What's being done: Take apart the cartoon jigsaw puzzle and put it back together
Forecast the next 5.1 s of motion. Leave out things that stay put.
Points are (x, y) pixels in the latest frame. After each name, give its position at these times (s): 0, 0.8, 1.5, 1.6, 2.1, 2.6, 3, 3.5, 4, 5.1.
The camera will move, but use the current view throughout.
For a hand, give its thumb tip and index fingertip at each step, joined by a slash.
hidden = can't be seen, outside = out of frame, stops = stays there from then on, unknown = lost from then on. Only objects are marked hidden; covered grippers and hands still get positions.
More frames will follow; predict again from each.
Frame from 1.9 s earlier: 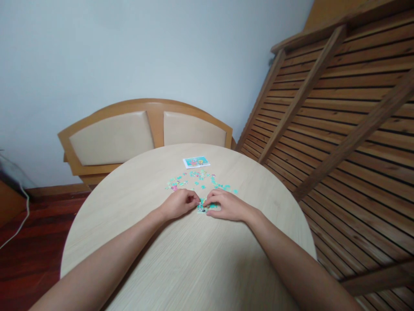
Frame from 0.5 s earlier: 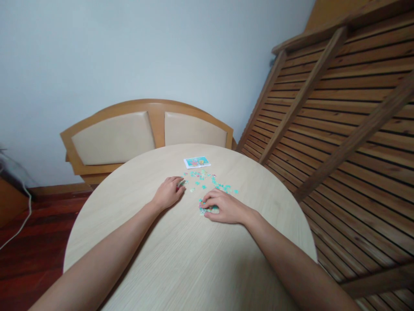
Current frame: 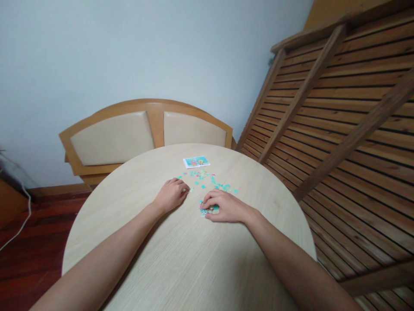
small blue and pink puzzle piece: (184, 190) (188, 196) (201, 201) (201, 201) (201, 203) (201, 204) hidden hidden hidden hidden
left hand: (188, 191)/(190, 192) (188, 198)/(192, 196) (200, 197)/(201, 202) (201, 198)/(201, 202) (200, 199)/(201, 203) (200, 200)/(201, 202) (199, 197)/(199, 195) (199, 198)/(202, 189) (198, 195)/(199, 188) (200, 199)/(205, 192)
right hand: (207, 216)/(202, 212) (208, 216)/(203, 211) (208, 215)/(204, 215) (208, 215)/(205, 216) (209, 215)/(205, 215) (209, 216)/(204, 214) (207, 213)/(203, 213) (207, 191)/(204, 184) (207, 178)/(202, 174) (208, 183)/(201, 175)

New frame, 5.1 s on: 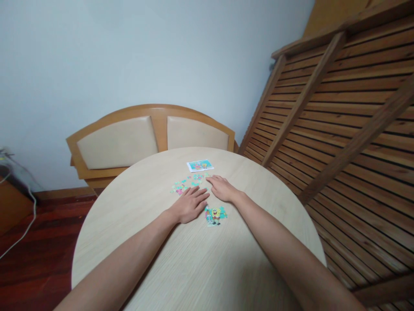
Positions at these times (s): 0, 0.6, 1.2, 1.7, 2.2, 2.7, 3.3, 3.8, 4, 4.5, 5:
small pale blue puzzle piece: (206, 180) (205, 194) (207, 199) (207, 199) (208, 198) (207, 193) (205, 196) (208, 201) (208, 202) (207, 206) (207, 206)
left hand: (206, 203)/(210, 196) (203, 200)/(206, 194) (204, 206)/(206, 196) (206, 207)/(202, 193) (206, 207)/(203, 194) (206, 207)/(204, 195) (205, 194)/(205, 197) (207, 200)/(209, 201) (208, 201)/(211, 202) (209, 201)/(210, 204) (195, 186)/(199, 179)
right hand: (213, 187)/(206, 179) (213, 200)/(205, 194) (211, 202)/(207, 200) (208, 201)/(207, 198) (209, 199)/(207, 197) (209, 192)/(207, 195) (207, 197)/(205, 199) (211, 211)/(208, 201) (211, 210)/(209, 203) (210, 211)/(208, 208) (210, 211)/(210, 208)

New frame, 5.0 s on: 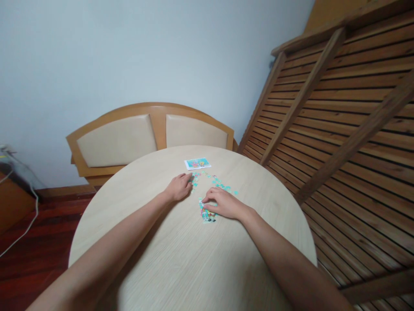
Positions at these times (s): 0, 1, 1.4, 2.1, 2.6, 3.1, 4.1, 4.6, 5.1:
small pale green puzzle piece: hidden (206, 192) (203, 195) (202, 198) stops
left hand: (190, 183)/(194, 176) (200, 201)/(202, 195) (200, 201)/(200, 200) stops
right hand: (204, 208)/(203, 205) (207, 195)/(206, 191) (209, 198)/(203, 197) (206, 200)/(202, 198) (204, 200)/(203, 199) (203, 198)/(200, 199) (205, 198)/(202, 199) stops

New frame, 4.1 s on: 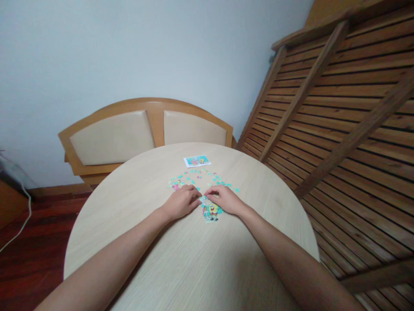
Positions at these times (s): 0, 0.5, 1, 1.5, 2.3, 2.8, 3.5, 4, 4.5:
small pale green puzzle piece: (204, 195) (203, 197) (204, 198) (204, 196) (205, 201) (213, 186) (210, 185) hidden hidden
small turquoise puzzle piece: hidden hidden hidden hidden hidden hidden hidden (204, 179) (209, 188)
right hand: (207, 196)/(204, 198) (207, 198)/(202, 199) (209, 198)/(203, 200) (208, 198)/(205, 198) (207, 200)/(208, 202) (215, 190)/(212, 185) (214, 186)/(214, 179) (210, 188)/(203, 178) (218, 194)/(206, 188)

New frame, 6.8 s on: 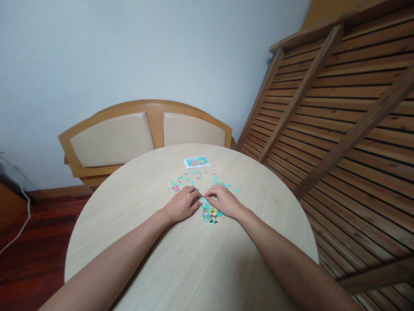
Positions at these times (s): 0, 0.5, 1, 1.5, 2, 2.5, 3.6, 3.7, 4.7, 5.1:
left hand: (202, 202)/(203, 200) (201, 202)/(204, 200) (170, 184)/(172, 183) (190, 196)/(192, 194) (180, 190)/(181, 182) (183, 192)/(183, 190) (171, 189)/(176, 187) (173, 188)/(176, 186) (171, 186)/(172, 186) (171, 185)/(171, 185)
right hand: (206, 198)/(204, 199) (206, 201)/(204, 200) (207, 202)/(204, 201) (207, 202)/(204, 201) (231, 186)/(228, 181) (237, 189)/(234, 187) (226, 192)/(223, 189) stops

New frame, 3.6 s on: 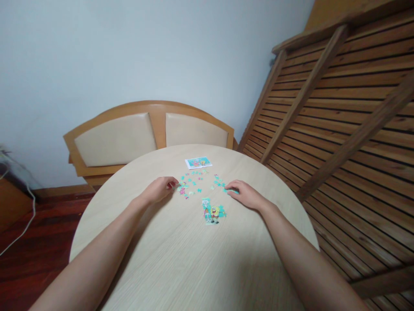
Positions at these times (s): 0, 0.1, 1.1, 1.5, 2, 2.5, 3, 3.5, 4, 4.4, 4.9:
pink puzzle piece: (182, 192) (182, 192) (182, 192) (182, 192) (182, 192) (186, 193) (188, 194) (189, 195) (189, 195) (187, 196) (190, 198)
left hand: (172, 189)/(178, 187) (175, 188)/(178, 187) (173, 186)/(174, 186) (173, 185)/(173, 185) (179, 184)/(179, 181) (196, 199)/(194, 185) (196, 196)/(192, 185) (189, 192)/(185, 182) (186, 194)/(188, 189) (188, 197)/(189, 198) (192, 201)/(191, 198)
right hand: (228, 192)/(224, 190) (228, 192)/(224, 190) (228, 193)/(224, 190) (228, 193)/(224, 190) (228, 193)/(224, 190) (232, 189)/(228, 185) (231, 191)/(230, 185) (235, 190)/(234, 185) (229, 192)/(227, 187) (230, 192)/(227, 187) (217, 201)/(214, 193)

